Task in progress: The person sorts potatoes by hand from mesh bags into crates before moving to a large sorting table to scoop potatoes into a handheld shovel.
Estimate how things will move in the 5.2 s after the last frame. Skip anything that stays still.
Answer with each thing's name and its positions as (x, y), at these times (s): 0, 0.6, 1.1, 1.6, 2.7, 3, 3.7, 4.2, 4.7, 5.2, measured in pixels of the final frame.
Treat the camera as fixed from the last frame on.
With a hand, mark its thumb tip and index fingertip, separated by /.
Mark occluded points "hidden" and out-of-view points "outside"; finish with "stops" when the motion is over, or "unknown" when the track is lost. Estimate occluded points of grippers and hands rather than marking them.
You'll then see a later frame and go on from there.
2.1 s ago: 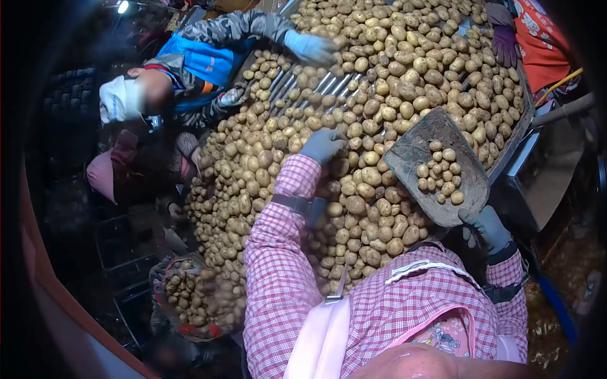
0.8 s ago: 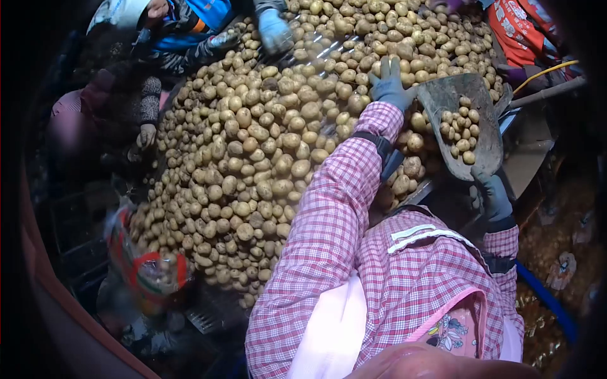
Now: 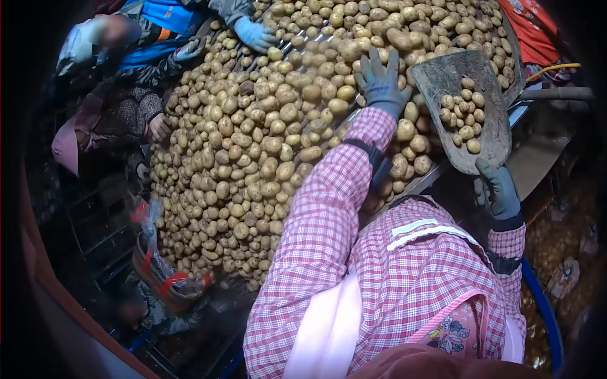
grey-green handheld scoop: (463, 110) (468, 110) (462, 118) (449, 124) (425, 135) (426, 133) (469, 110) (536, 146) (482, 102) (448, 111)
left hand: (411, 89)/(393, 50) (336, 119)/(335, 94) (314, 107)/(311, 97) (332, 81)/(332, 67) (334, 74)/(329, 69) (339, 68)/(330, 62) (313, 63)/(305, 56) (472, 175)/(477, 149) (317, 116)/(296, 93) (344, 139)/(341, 125)
right hand: (483, 158)/(478, 174) (485, 161)/(481, 177) (485, 169)/(482, 196) (475, 182)/(471, 201) (458, 185)/(461, 210) (457, 187)/(460, 209) (491, 174)/(489, 192) (545, 184)/(533, 196) (511, 159)/(499, 174) (482, 163)/(481, 183)

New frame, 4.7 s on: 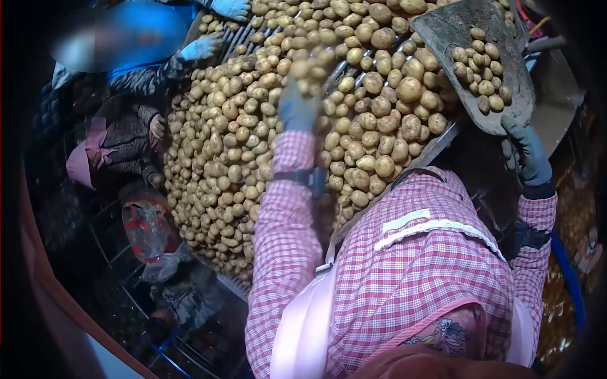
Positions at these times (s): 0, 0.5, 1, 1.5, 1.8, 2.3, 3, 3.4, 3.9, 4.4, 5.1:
grey-green handheld scoop: (476, 63) (442, 74) (436, 76) (469, 73) (503, 98) (482, 78) (424, 70) (419, 67) (417, 70) stops
left hand: (317, 94)/(294, 74) (345, 112)/(341, 99) (354, 106)/(350, 96) (354, 105)/(365, 96) (381, 92)/(383, 88) (388, 124)/(385, 107) (320, 106)/(312, 92) (330, 82)/(324, 62) (303, 84)/(301, 76) (324, 90)/(317, 92) (349, 58)/(330, 33)
right hand: (512, 118)/(503, 135) (482, 123)/(484, 144) (477, 126)/(479, 144) (499, 120)/(500, 145) (522, 131)/(512, 146) (510, 125)/(503, 136) (462, 117)/(461, 132) (458, 113)/(458, 128) (457, 114)/(459, 130) (456, 115)/(465, 138) (454, 112)/(458, 128)

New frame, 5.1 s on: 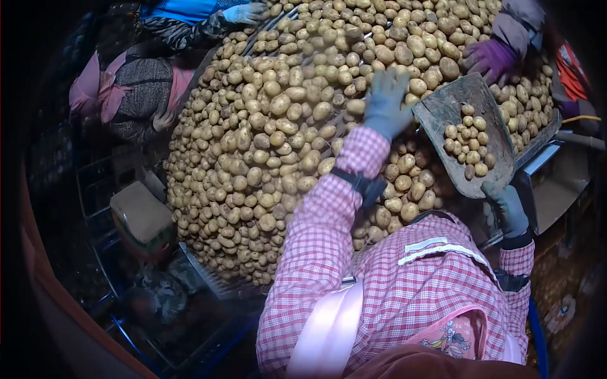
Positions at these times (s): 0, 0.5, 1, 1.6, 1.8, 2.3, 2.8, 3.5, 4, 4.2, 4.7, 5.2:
grey-green handheld scoop: (466, 135) (463, 133) (458, 131) (454, 129) (453, 132) (454, 132) (459, 133) (460, 132) (456, 127) (454, 130) (441, 138) (437, 146)
left hand: (410, 101)/(402, 72) (299, 79)/(271, 78) (406, 117)/(389, 81) (320, 109)/(288, 99) (380, 99)/(350, 77) (316, 172)/(287, 151) (376, 112)/(343, 84) (262, 96)/(242, 97) (370, 96)/(345, 72) (276, 110)/(257, 105) (371, 124)/(346, 95) (245, 170)/(228, 171)
right hand: (487, 183)/(485, 196) (485, 182)/(482, 193) (483, 183)/(479, 192) (481, 182)/(477, 187) (482, 183)/(476, 190) (483, 185)/(478, 190) (482, 192)/(477, 187) (484, 181)/(479, 193) (480, 185)/(477, 183) (481, 188)/(477, 187) (473, 181)/(464, 191) (464, 187)/(458, 194)

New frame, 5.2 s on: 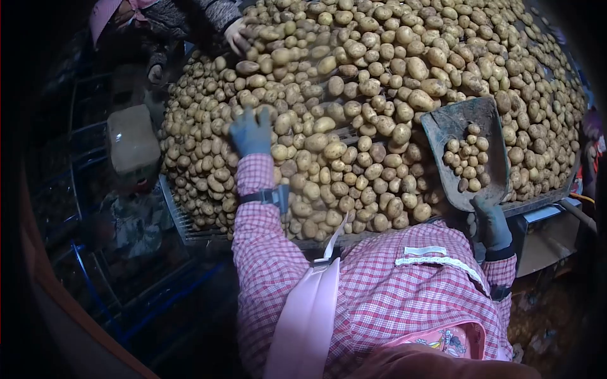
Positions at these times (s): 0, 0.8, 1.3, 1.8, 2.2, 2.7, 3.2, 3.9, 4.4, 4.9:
grey-green handheld scoop: (467, 153) (469, 164) (471, 163) (493, 174) (488, 178) (464, 176) (468, 189) (452, 191) (455, 192) (444, 192)
left hand: (267, 111)/(247, 107) (272, 161)/(248, 151) (314, 152)/(285, 139) (448, 108)/(417, 78) (379, 126)/(373, 116) (356, 118)/(336, 110) (347, 131)/(344, 116) (358, 187)/(346, 164) (353, 175)/(352, 152) (362, 166)/(359, 158)
right hand: (480, 197)/(471, 202) (476, 212)/(469, 214) (477, 211)/(471, 211) (492, 219)/(485, 221) (492, 227)/(486, 227) (478, 223)/(472, 227) (479, 232)/(473, 236) (468, 231)/(464, 238) (470, 232)/(465, 237) (457, 236)/(451, 241)

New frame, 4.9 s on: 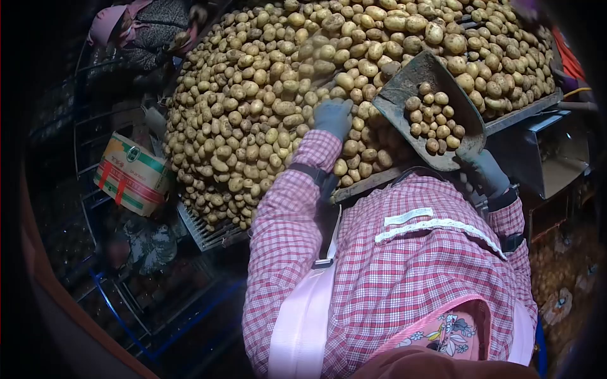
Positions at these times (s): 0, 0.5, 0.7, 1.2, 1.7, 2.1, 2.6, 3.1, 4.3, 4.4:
grey-green handheld scoop: (431, 110) (422, 108) (419, 108) (419, 116) (433, 98) (426, 97) (421, 97) (417, 98) (402, 109) (398, 111)
small yellow potato: hidden hidden (356, 107) (400, 101) (407, 99) (400, 99) (394, 101) (390, 102) (376, 120) (375, 126)
left hand: (350, 114)/(346, 108) (360, 118)/(351, 104) (358, 112)/(349, 103) (318, 122)/(302, 100) (341, 96)/(320, 80) (294, 172)/(268, 159) (369, 137)/(339, 109) (303, 159)/(294, 148) (318, 150)/(313, 148) (313, 139)/(311, 136)
right hand: (459, 150)/(456, 161) (449, 149)/(446, 157) (446, 150)/(444, 158) (448, 154)/(445, 164) (462, 139)/(457, 149) (460, 135)/(454, 145) (458, 135)/(454, 142) (455, 134)/(451, 142) (446, 142)/(444, 152) (445, 144)/(441, 154)

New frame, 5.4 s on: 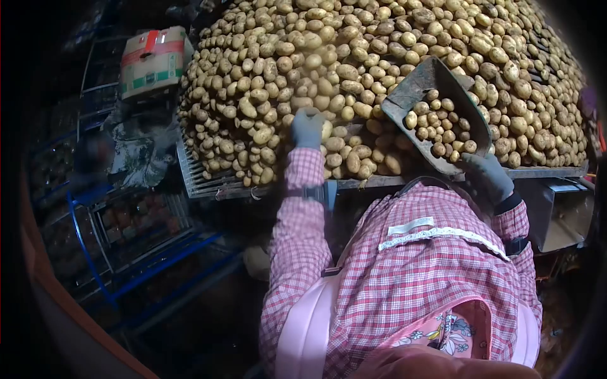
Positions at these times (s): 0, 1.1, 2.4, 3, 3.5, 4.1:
grey-green handheld scoop: (437, 115) (457, 102) (462, 110) (459, 108) (455, 108) (461, 110)
small yellow potato: (411, 120) (432, 100) (437, 107) (434, 106) (429, 109) (436, 107)
left hand: (325, 110)/(321, 111) (376, 80)/(365, 67) (368, 73)/(361, 66) (341, 92)/(346, 82) (346, 103)/(345, 93) (379, 36)/(372, 31)
right hand: (465, 151)/(460, 149) (480, 143)/(473, 153) (483, 150)/(477, 159) (482, 148)/(475, 160) (478, 150)/(472, 154) (479, 152)/(474, 160)

